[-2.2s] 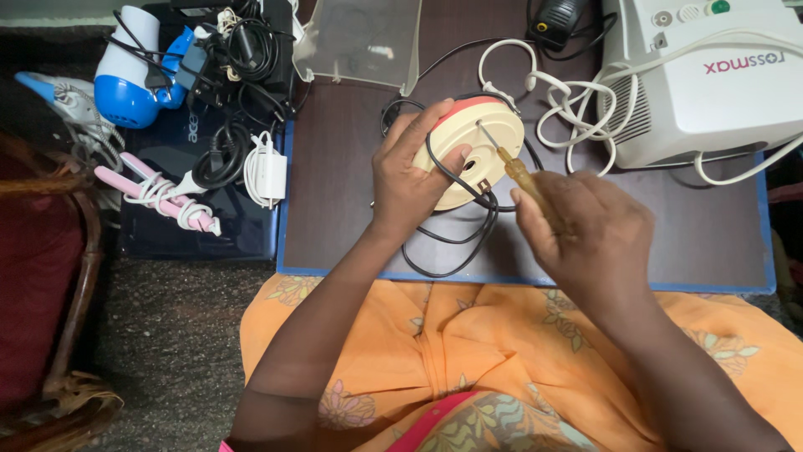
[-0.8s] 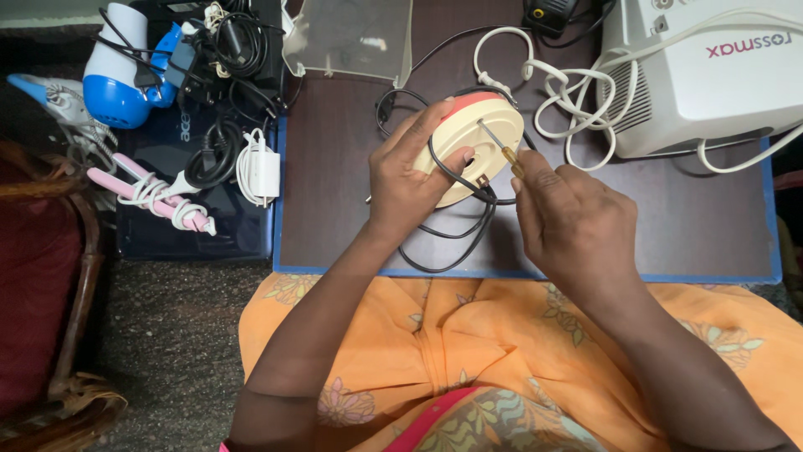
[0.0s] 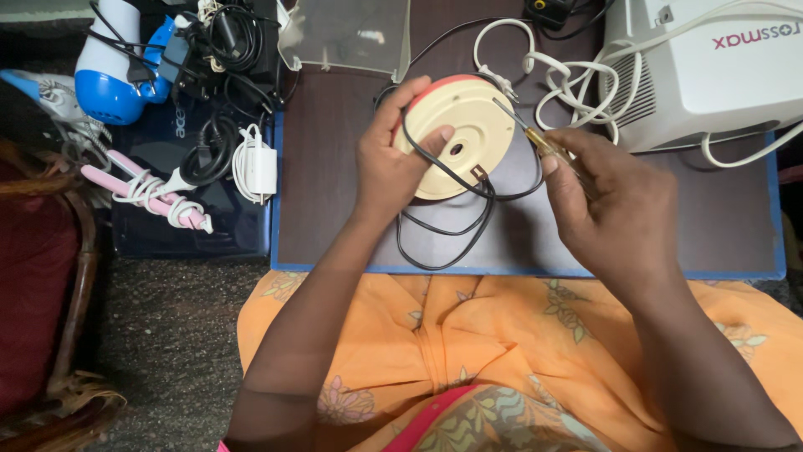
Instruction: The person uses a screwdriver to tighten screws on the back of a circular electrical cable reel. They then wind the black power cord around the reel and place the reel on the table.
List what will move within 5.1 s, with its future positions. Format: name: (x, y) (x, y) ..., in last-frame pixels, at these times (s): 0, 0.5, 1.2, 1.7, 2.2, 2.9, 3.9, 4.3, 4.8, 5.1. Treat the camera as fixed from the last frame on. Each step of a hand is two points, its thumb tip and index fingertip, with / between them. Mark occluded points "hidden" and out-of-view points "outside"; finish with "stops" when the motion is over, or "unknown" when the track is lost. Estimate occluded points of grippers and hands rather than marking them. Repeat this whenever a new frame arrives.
round pink and cream cable reel: (455, 138) (447, 137) (438, 131) (440, 133) (444, 134) (440, 132) (457, 140) (444, 130) (429, 122) (429, 122)
yellow-handled screwdriver: (541, 144) (512, 150) (551, 140) (539, 142) (531, 150) (529, 153) (533, 109) (574, 137) (521, 182) (503, 188)
left hand: (450, 129)/(424, 82) (438, 125)/(415, 80) (420, 110)/(399, 73) (423, 113)/(402, 75) (433, 120)/(411, 76) (425, 114)/(399, 71) (453, 141)/(408, 68) (424, 117)/(405, 77) (401, 107)/(386, 80) (402, 106)/(386, 79)
right hand: (549, 163)/(550, 140) (512, 166)/(517, 137) (565, 154)/(564, 129) (545, 155)/(544, 132) (536, 157)/(537, 151) (540, 173)/(532, 146) (549, 153)/(539, 125) (594, 149)/(584, 133) (534, 198)/(522, 175) (514, 202)/(505, 181)

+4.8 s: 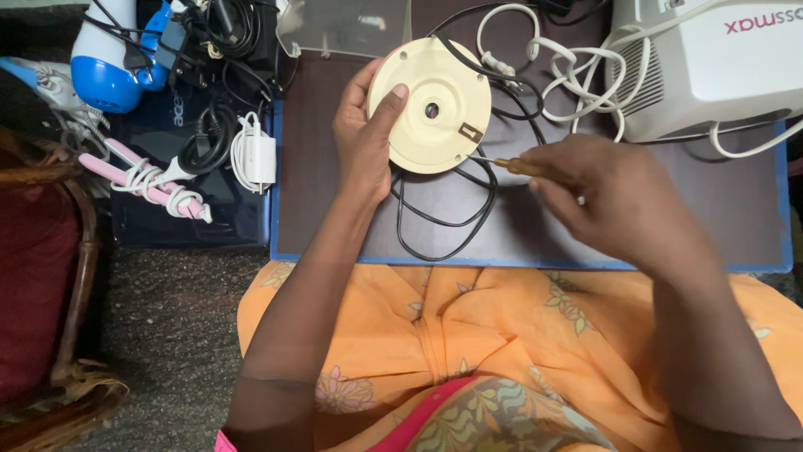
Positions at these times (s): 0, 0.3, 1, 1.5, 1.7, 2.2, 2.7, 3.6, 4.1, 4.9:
round pink and cream cable reel: (430, 107) (430, 107) (433, 106) (438, 106) (444, 109) (441, 105) (477, 112) (499, 23) outside (391, 36)
yellow-handled screwdriver: (523, 167) (504, 174) (501, 179) (503, 176) (504, 175) (510, 166) (619, 71) (704, 52) (761, 31) (574, 180)
left hand: (402, 90)/(387, 63) (403, 90)/(387, 62) (408, 89)/(391, 61) (413, 93)/(391, 56) (425, 101)/(410, 55) (431, 110)/(413, 61) (475, 161)/(482, 105) (454, 29)/(449, 7) outside (365, 78)/(359, 43)
right hand: (536, 184)/(524, 161) (516, 188)/(507, 167) (503, 186)/(501, 174) (509, 177)/(511, 171) (506, 182)/(509, 169) (524, 162)/(518, 154) (608, 84)/(586, 86) (641, 52)/(646, 28) (682, 53)/(678, 31) (589, 189)/(594, 177)

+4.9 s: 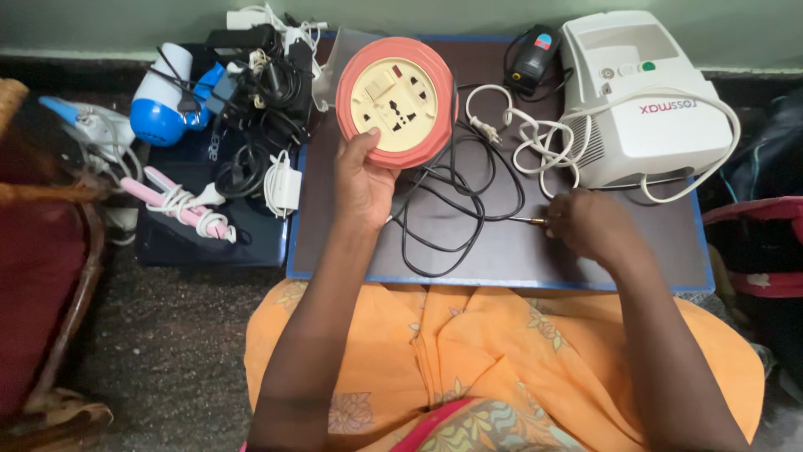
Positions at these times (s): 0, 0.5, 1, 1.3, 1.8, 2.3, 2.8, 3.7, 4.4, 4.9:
round pink and cream cable reel: (395, 103) (466, 110) (461, 127) (423, 93) (425, 98) (446, 147) (431, 146) (386, 94) (460, 121) (439, 97)
black power cord: (457, 205) (457, 205) (472, 208) (451, 198) (450, 204) (473, 120) (501, 138) (485, 138) (507, 151) (464, 183)
left hand: (373, 133)/(367, 107) (456, 154)/(440, 117) (435, 145)/(435, 109) (410, 122)/(408, 100) (407, 126)/(406, 97) (402, 191)/(409, 89) (407, 199)/(391, 90) (383, 140)/(330, 78) (435, 153)/(421, 107) (429, 132)/(405, 111)
right hand: (550, 230)/(553, 222) (493, 190)/(554, 107) (516, 142)/(520, 105) (488, 156)/(486, 145) (439, 179)/(448, 196) (500, 108)/(495, 89) (519, 56)/(529, 43) (561, 2)/outside outside (507, 100)/(504, 56)

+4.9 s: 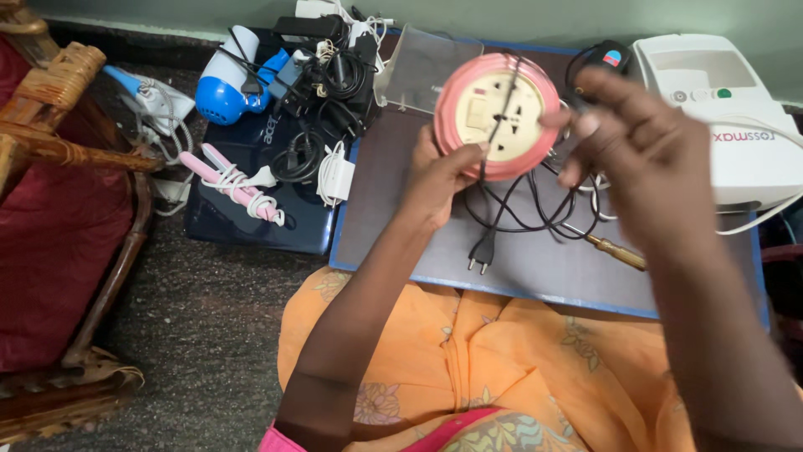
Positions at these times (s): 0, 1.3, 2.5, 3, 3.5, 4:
round pink and cream cable reel: (497, 116) (471, 107) (447, 83) (462, 90) (475, 93) (512, 145)
black power cord: (527, 201) (512, 184) (510, 205) (494, 213) (500, 223) (724, 153)
left hand: (483, 149)/(459, 126) (469, 129)/(429, 96) (412, 124)/(410, 79) (426, 130)/(420, 79) (433, 136)/(431, 79) (477, 176)/(466, 100)
right hand: (582, 124)/(582, 82) (489, 205)/(490, 163) (655, 96)/(639, 83) (589, 165)/(602, 140) (527, 142)/(524, 128) (766, 8)/(799, 1)

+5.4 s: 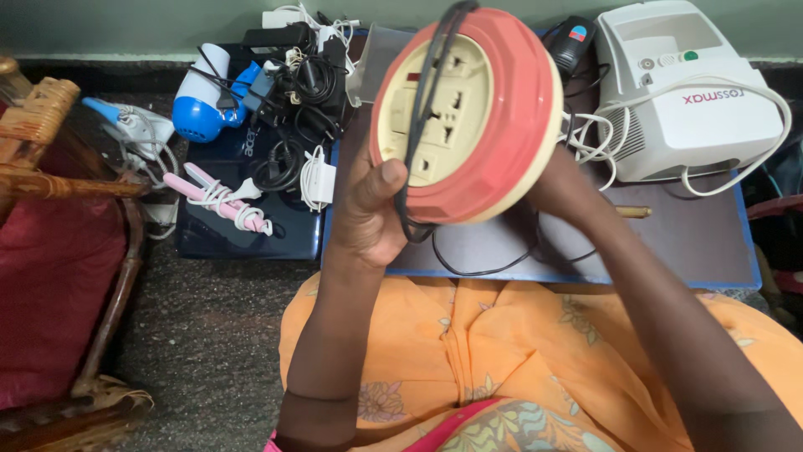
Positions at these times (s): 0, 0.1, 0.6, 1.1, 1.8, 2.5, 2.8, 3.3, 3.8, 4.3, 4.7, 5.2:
round pink and cream cable reel: (465, 116) (471, 115) (457, 118) (477, 150) (429, 87) (391, 68) (415, 127) (470, 150) (423, 86) (434, 84) (444, 164) (482, 144)
black power cord: (514, 245) (526, 238) (566, 193) (597, 122) (449, 158) (433, 189) (396, 97) (518, 114) (431, 109) (399, 122) (425, 132) (513, 114)
left hand: (397, 168)/(420, 95) (404, 167)/(426, 98) (406, 176)/(405, 82) (465, 200)/(433, 86) (420, 117)/(368, 73) (340, 116)/(363, 82) (348, 175)/(383, 73) (460, 197)/(430, 85) (422, 119)/(366, 68) (371, 124)/(391, 76) (364, 208)/(424, 82) (471, 195)/(435, 79)
right hand: (502, 175)/(495, 155) (502, 176)/(498, 153) (534, 134)/(531, 129) (597, 58)/(615, 63) (452, 181)/(447, 139) (496, 215)/(489, 220) (562, 120)/(560, 120) (558, 41)/(593, 50) (468, 176)/(455, 164) (492, 201)/(487, 209) (625, 68)/(628, 65) (603, 1)/(640, 9)

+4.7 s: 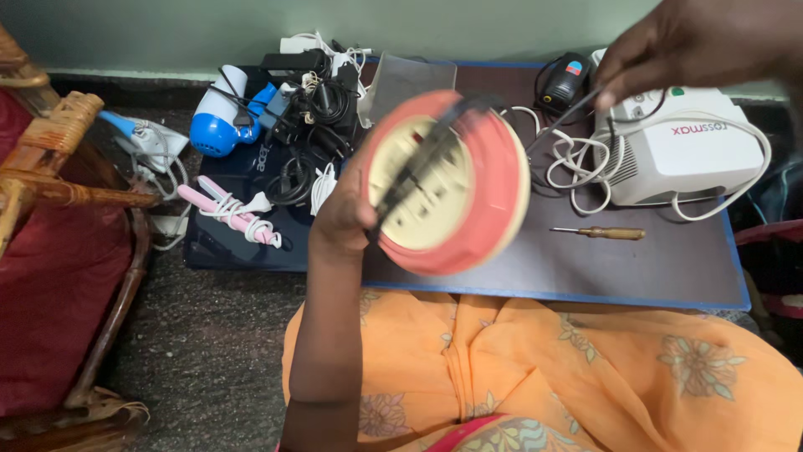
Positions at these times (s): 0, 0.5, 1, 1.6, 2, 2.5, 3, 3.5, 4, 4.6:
round pink and cream cable reel: (445, 182) (478, 167) (438, 114) (420, 111) (418, 107) (358, 93) (375, 140) (497, 185) (497, 162) (496, 164)
black power cord: (425, 157) (506, 142) (444, 114) (419, 120) (402, 122) (342, 170) (336, 114) (504, 179) (502, 145) (489, 155)
left hand: (373, 219)/(427, 111) (469, 213)/(436, 109) (445, 152)/(381, 97) (398, 133)/(372, 108) (388, 134)/(377, 104) (304, 125)/(335, 100) (300, 148)/(350, 99) (492, 195)/(462, 133) (485, 175)/(450, 143) (481, 164)/(461, 149)
right hand: (605, 104)/(608, 101) (583, 47)/(616, 54) (485, 146)/(471, 123) (448, 198)/(441, 213) (424, 200)/(443, 206) (461, 214)/(462, 211) (588, 161)/(585, 149) (591, 102)/(618, 85) (477, 219)/(497, 174) (487, 235)/(496, 178)

